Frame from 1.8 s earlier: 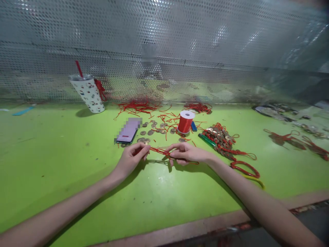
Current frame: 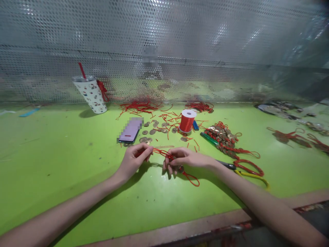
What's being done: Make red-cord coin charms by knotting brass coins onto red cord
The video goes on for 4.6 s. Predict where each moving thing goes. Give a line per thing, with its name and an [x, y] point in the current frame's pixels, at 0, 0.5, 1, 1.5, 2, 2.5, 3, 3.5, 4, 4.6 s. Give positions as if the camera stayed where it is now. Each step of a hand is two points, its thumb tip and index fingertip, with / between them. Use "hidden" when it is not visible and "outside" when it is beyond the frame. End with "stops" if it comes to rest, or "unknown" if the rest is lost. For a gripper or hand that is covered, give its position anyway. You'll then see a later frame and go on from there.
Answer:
red-cord brass coin charm: [175, 162] [173, 154] [172, 154] [173, 155] [171, 153] [172, 156] [171, 157] [173, 154] stops
left hand: [154, 149]/[150, 158] [155, 150]/[154, 156] [155, 150]/[156, 146] [158, 157]/[160, 161] [152, 149]/[154, 152] [159, 159]/[168, 158] [163, 170]/[169, 171] [165, 177]/[171, 178] [164, 185]/[172, 188] [164, 163]/[165, 152]
right hand: [168, 165]/[165, 168] [164, 154]/[164, 160] [162, 154]/[163, 158] [162, 157]/[162, 160] [163, 152]/[169, 159] [164, 152]/[168, 159] [162, 154]/[168, 160] [166, 145]/[169, 154] [168, 141]/[169, 149] [170, 141]/[168, 148]

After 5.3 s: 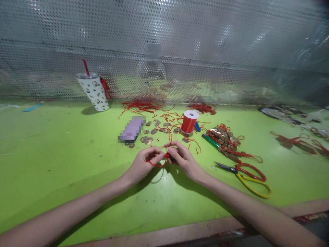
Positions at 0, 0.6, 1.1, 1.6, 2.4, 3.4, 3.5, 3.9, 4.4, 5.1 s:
red-cord brass coin charm: [170, 156] [168, 158] [167, 158] [167, 159] [168, 160] [176, 151] [176, 150] [170, 160] stops
left hand: [168, 155]/[166, 160] [167, 155]/[163, 160] [171, 160]/[166, 163] [170, 162]/[166, 164] [170, 167]/[165, 168] [145, 153]/[150, 156] [143, 154]/[150, 153] [169, 159]/[167, 168] [172, 163]/[167, 165] [171, 163]/[165, 165]
right hand: [168, 149]/[165, 149] [164, 153]/[162, 152] [165, 151]/[168, 157] [165, 152]/[168, 159] [165, 149]/[168, 155] [174, 144]/[174, 148] [174, 143]/[174, 147] [167, 153]/[165, 156] stops

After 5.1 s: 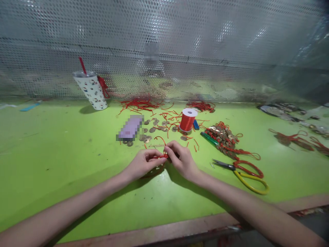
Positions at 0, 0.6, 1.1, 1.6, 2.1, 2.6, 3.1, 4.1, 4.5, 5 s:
red-cord brass coin charm: [168, 156] [168, 155] [166, 154] [165, 156] [165, 157] [173, 151] [173, 151] [168, 152] stops
left hand: [169, 162]/[164, 163] [166, 161]/[164, 162] [162, 152]/[161, 157] [162, 154]/[161, 157] [163, 156]/[162, 158] [152, 148]/[150, 150] [138, 134]/[135, 136] [165, 152]/[163, 153] [166, 154]/[163, 156] [158, 152]/[161, 150]
right hand: [166, 150]/[166, 154] [167, 148]/[166, 154] [164, 150]/[165, 152] [163, 154]/[164, 157] [162, 157]/[164, 160] [170, 149]/[172, 153] [171, 150]/[171, 154] [165, 150]/[166, 153] [163, 154]/[164, 157] [164, 149]/[165, 152]

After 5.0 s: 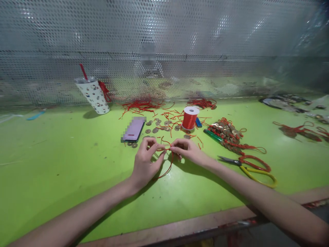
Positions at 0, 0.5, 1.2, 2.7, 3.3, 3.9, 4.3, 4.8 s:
left hand: [163, 151]/[165, 149] [164, 152]/[166, 152] [165, 152]/[166, 146] [162, 152]/[164, 149] [167, 152]/[169, 148] [168, 153]/[168, 155] [166, 151]/[167, 152] [170, 156]/[169, 157]

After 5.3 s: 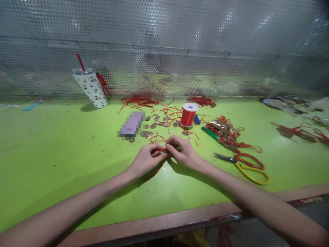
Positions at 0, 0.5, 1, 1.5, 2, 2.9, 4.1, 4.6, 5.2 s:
red-cord brass coin charm: [168, 151] [168, 151] [167, 148] [167, 147] [169, 150] [167, 147] [165, 147] [168, 151] [172, 145]
left hand: [169, 154]/[168, 154] [170, 157]/[166, 159] [169, 152]/[167, 154] [162, 148]/[160, 150] [156, 155]/[162, 155] [164, 146]/[163, 151] [163, 147]/[162, 150] [166, 155]/[167, 156] [159, 145]/[161, 145]
right hand: [165, 145]/[168, 149] [164, 143]/[166, 147] [165, 144]/[166, 148] [169, 137]/[168, 147] [165, 145]/[167, 151] [166, 142]/[167, 147] [166, 146]/[164, 148] [167, 149]/[165, 150] [170, 137]/[172, 141]

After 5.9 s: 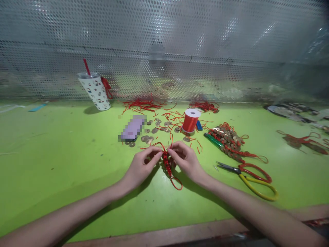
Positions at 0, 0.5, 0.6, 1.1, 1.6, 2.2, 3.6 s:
red-cord brass coin charm: [167, 161] [164, 162] [163, 160] [168, 162] [166, 153] [164, 150] [163, 148]
left hand: [163, 154]/[165, 155] [163, 150]/[160, 156] [161, 151]/[160, 155] [160, 174]/[168, 175] [164, 171]/[167, 170] [165, 172]/[166, 170] [165, 168]/[170, 157]
right hand: [167, 150]/[169, 152] [167, 149]/[163, 161] [170, 147]/[161, 166] [166, 153]/[165, 154] [164, 144]/[162, 145] [163, 139]/[158, 140] [186, 139]/[189, 139]

